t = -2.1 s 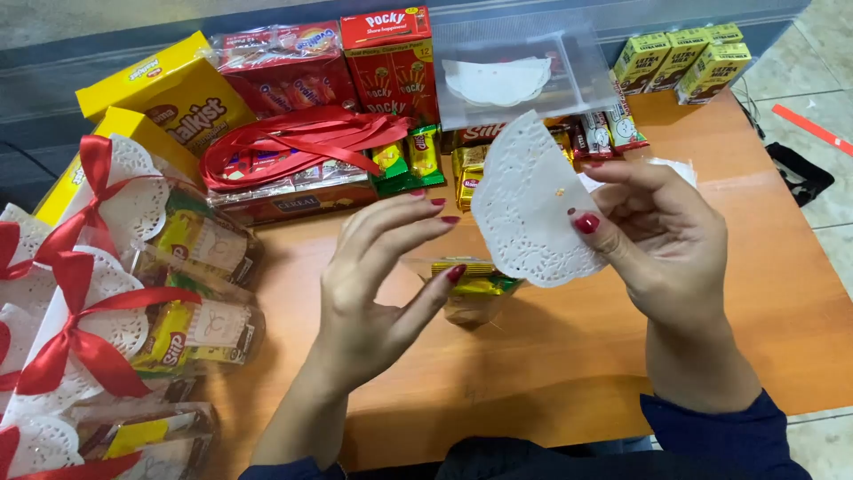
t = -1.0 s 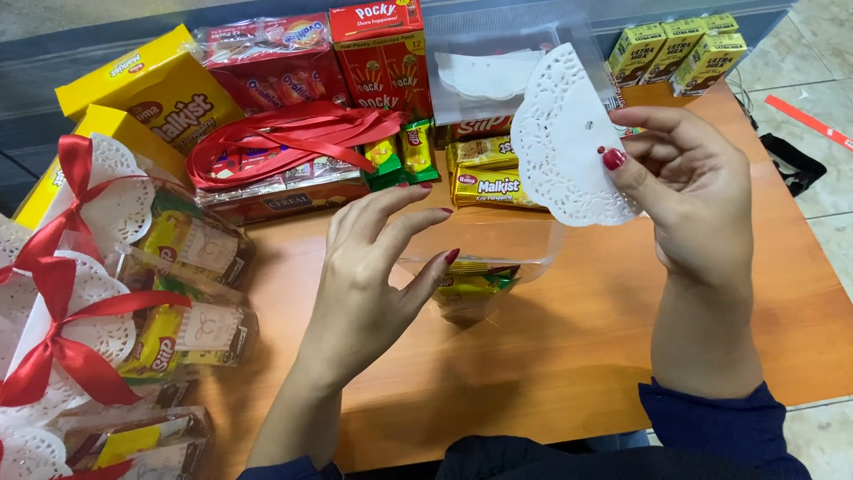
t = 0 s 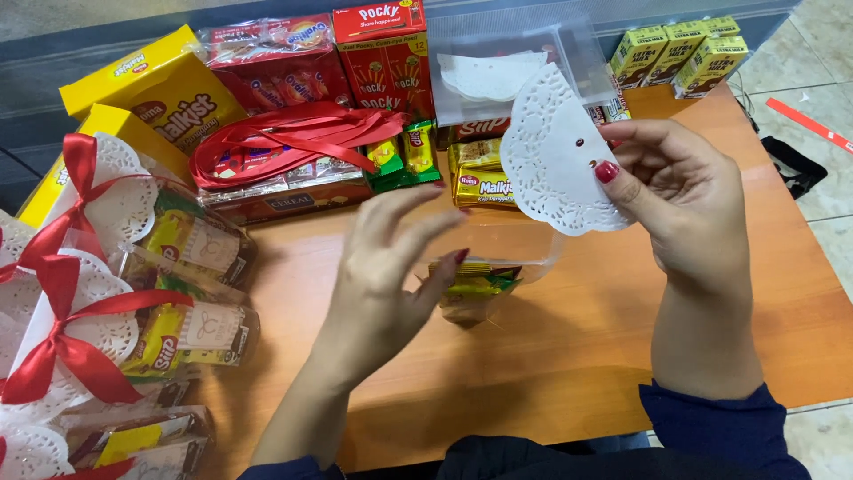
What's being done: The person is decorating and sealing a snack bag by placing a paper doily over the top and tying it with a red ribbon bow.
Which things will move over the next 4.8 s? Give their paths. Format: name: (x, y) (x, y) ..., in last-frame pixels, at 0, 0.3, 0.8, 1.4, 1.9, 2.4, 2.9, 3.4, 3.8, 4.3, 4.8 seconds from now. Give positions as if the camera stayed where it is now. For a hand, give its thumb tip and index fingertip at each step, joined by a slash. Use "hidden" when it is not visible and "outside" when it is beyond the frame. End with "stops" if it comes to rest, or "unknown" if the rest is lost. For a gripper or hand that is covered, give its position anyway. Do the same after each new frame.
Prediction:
folded white paper doily: (560, 153) (564, 154) (566, 172) (516, 222) (485, 244) (495, 253) (494, 249) (492, 244) (487, 249) (491, 251) (493, 251)
left hand: (458, 248)/(458, 216) (497, 241)/(505, 215) (516, 247)/(532, 218) (476, 255)/(472, 249) (377, 231)/(400, 218) (447, 232)/(457, 213) (435, 227)/(448, 212) (422, 226)/(438, 218) (412, 229)/(430, 217) (423, 236)/(444, 222) (430, 238)/(448, 224)
right hand: (601, 169)/(605, 131) (607, 168)/(612, 134) (605, 173)/(609, 141) (553, 203)/(538, 182) (527, 224)/(508, 207) (523, 231)/(513, 205) (570, 223)/(556, 212) (561, 208)/(553, 201) (549, 215)/(541, 209) (559, 223)/(548, 214) (562, 222)/(551, 213)

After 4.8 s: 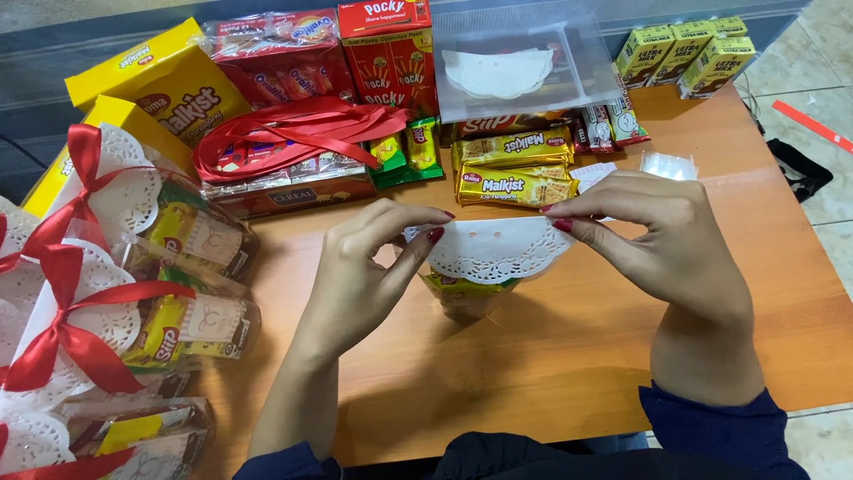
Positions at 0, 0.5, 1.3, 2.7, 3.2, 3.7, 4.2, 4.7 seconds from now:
left hand: (429, 234)/(448, 220) (434, 238)/(447, 225) (442, 258)/(450, 231) (320, 181)/(318, 163) (337, 177)/(333, 151) (336, 176)/(326, 144) (312, 164)/(302, 130) (282, 149)/(269, 109)
right hand: (562, 220)/(552, 211) (545, 236)/(545, 216) (542, 255)/(536, 220) (630, 210)/(643, 140) (641, 209)/(656, 150) (633, 208)/(649, 153) (630, 207)/(644, 154) (618, 208)/(634, 156)

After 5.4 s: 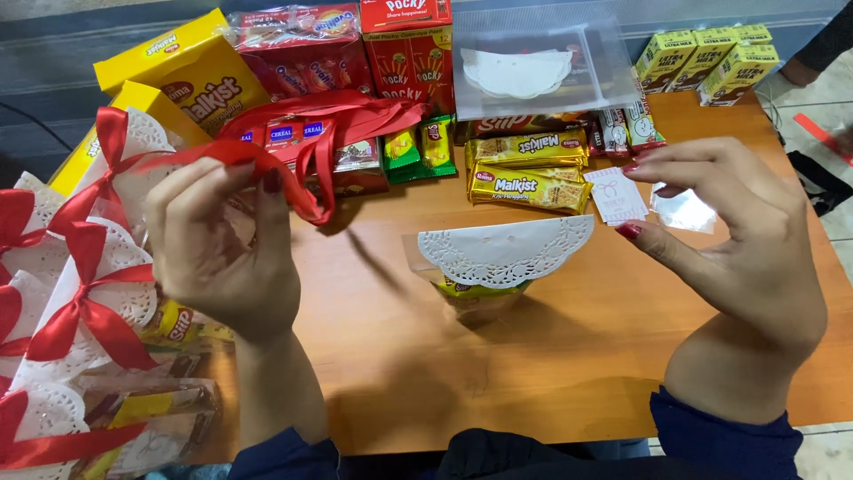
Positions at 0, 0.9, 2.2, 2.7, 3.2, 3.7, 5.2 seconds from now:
red satin ribbon strip: (247, 156) (175, 239) (525, 317) (525, 212) (596, 160) (720, 187) (499, 221)
left hand: (263, 169)/(240, 167) (176, 232)/outside (482, 377)/(503, 334) (327, 237)/(342, 244) (366, 207)/(381, 208) (390, 214)/(398, 188) (489, 226)/(492, 218)
right hand: (620, 219)/(637, 175) (639, 203)/(653, 180) (616, 258)/(589, 232) (831, 170)/(823, 125) outside outside/(846, 99) (523, 215)/(506, 215)

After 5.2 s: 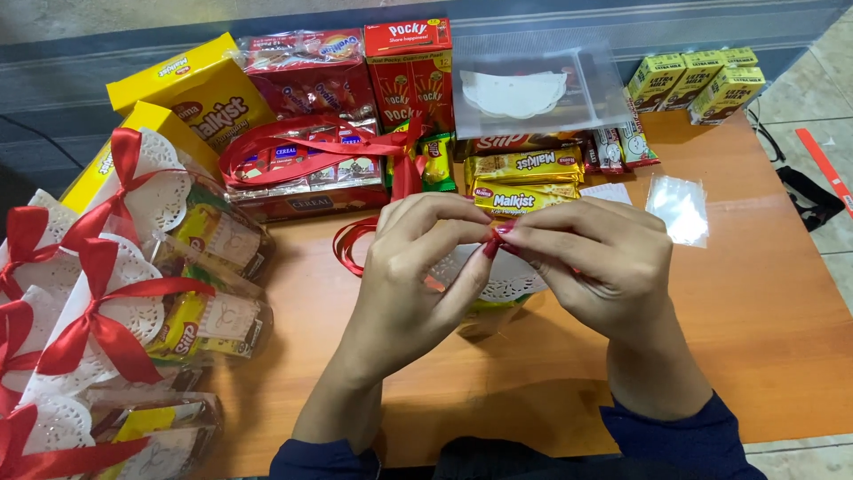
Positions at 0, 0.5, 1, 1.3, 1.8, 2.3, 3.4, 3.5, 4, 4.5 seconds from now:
red satin ribbon strip: (498, 240) (503, 230) (506, 234) (596, 258) (567, 277) (563, 277) (561, 277) (562, 277) (565, 277) hidden
left hand: (489, 245)/(492, 237) (490, 245)/(492, 229) (492, 234)/(490, 232) (468, 256)/(471, 234) (463, 259)/(483, 244) (465, 259)/(484, 245) (456, 254)/(470, 256) (465, 260)/(468, 251) (478, 254)/(468, 253) (483, 251)/(475, 255)
right hand: (522, 234)/(506, 234) (518, 229)/(508, 233) (510, 236)/(509, 233) (554, 171)/(547, 172) (490, 238)/(480, 237) (487, 244)/(476, 248) (487, 243)/(479, 248) (486, 244)/(480, 249) (491, 245)/(483, 247) (504, 258)/(492, 231)

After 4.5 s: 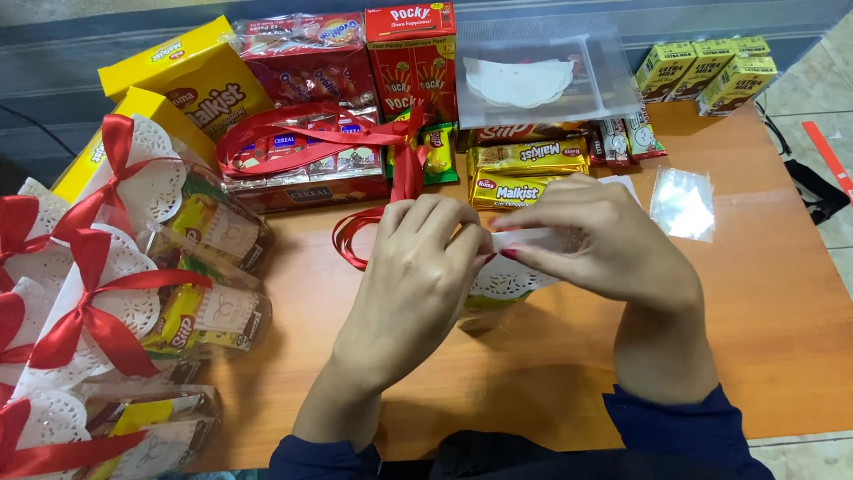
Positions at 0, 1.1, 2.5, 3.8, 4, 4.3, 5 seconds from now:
folded white paper doily: (513, 271) (499, 264) (528, 260) (528, 259) (529, 258) (549, 253) (549, 253)
red satin ribbon strip: hidden (438, 340) (510, 224) (573, 172) (595, 141) (618, 132) (514, 206)
left hand: (488, 245)/(480, 249) (337, 467)/(370, 468) (490, 244)/(470, 270) (468, 254)/(511, 233) (484, 252)/(513, 231) (600, 301)/(571, 229) (448, 246)/(455, 242)
right hand: (510, 252)/(497, 224) (510, 248)/(496, 231) (504, 225)/(483, 244) (642, 149)/(624, 110) (701, 117)/(672, 58) (668, 196)/(635, 117) (623, 154)/(615, 125)

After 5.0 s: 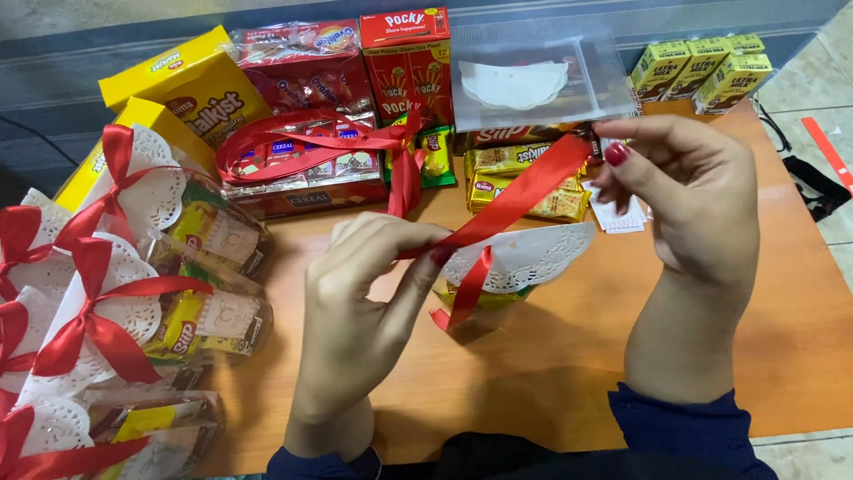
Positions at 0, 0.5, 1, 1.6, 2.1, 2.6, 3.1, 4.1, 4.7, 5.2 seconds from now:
red satin ribbon strip: (507, 207) (514, 263) (497, 250) (501, 251) (604, 253) (591, 240) (534, 226) (526, 229) (523, 229) (513, 250)
left hand: (440, 247)/(447, 244) (508, 273)/(485, 238) (487, 266)/(467, 229) (501, 264)/(480, 236) (496, 251)/(504, 221) (494, 248)/(506, 236) (494, 250)/(506, 235) (496, 252)/(506, 236) (494, 255)/(504, 239) (485, 251)/(498, 251)
right hand: (614, 153)/(606, 125) (514, 289)/(523, 225) (507, 270)/(506, 235) (528, 253)/(521, 235) (595, 185)/(582, 184) (536, 204)/(521, 201) (521, 234)/(509, 238) (527, 237)/(511, 245) (516, 246)/(512, 242) (525, 241)/(517, 251)

